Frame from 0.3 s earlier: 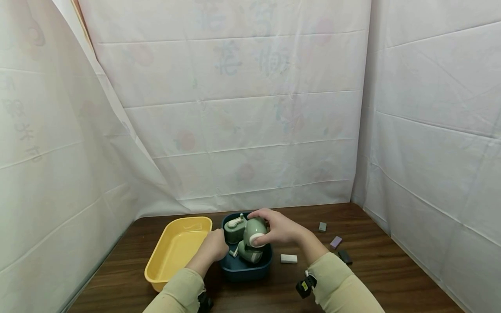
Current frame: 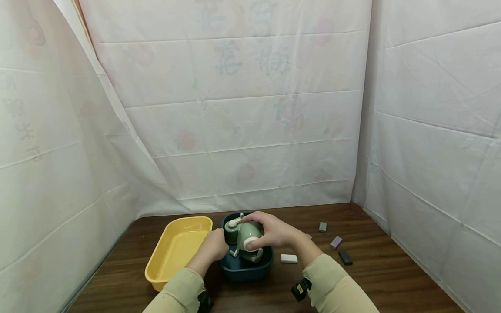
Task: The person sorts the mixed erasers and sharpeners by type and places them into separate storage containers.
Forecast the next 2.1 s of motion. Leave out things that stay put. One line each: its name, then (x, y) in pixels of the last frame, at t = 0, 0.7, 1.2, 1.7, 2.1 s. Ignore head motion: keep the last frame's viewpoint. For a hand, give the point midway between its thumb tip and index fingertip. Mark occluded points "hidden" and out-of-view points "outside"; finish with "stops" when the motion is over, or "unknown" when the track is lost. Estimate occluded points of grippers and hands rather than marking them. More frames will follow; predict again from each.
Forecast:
green pencil sharpener: (249, 237) (242, 245) (239, 254) (235, 257) (235, 257)
left hand: (216, 243) (217, 243) (216, 241) (217, 238) (218, 228)
right hand: (237, 234) (229, 242) (233, 242) (237, 240) (243, 230)

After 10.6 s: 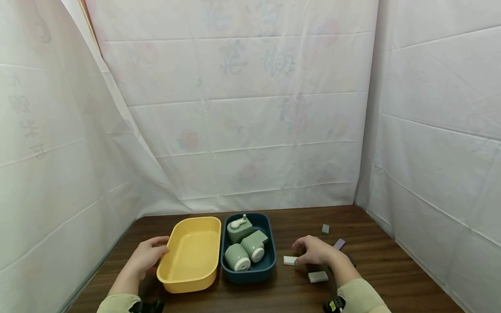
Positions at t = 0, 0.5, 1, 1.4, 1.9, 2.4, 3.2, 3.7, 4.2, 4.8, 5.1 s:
white eraser: (291, 260) (291, 260) (291, 260) (292, 260) (292, 260) (291, 257) (290, 238) (284, 228) (277, 222) (267, 219) (259, 218)
right hand: (287, 258) (291, 262) (291, 264) (291, 264) (292, 264) (291, 259) (289, 241) (283, 230) (275, 225) (265, 221) (257, 220)

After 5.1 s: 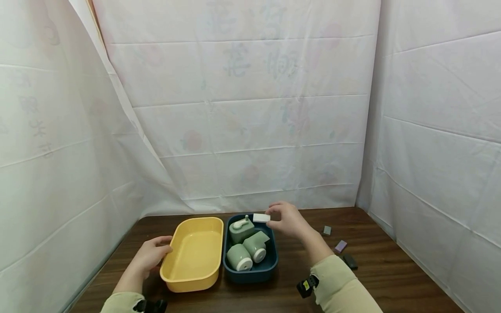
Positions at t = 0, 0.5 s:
white eraser: (261, 218) (249, 218)
right hand: (260, 221) (247, 221)

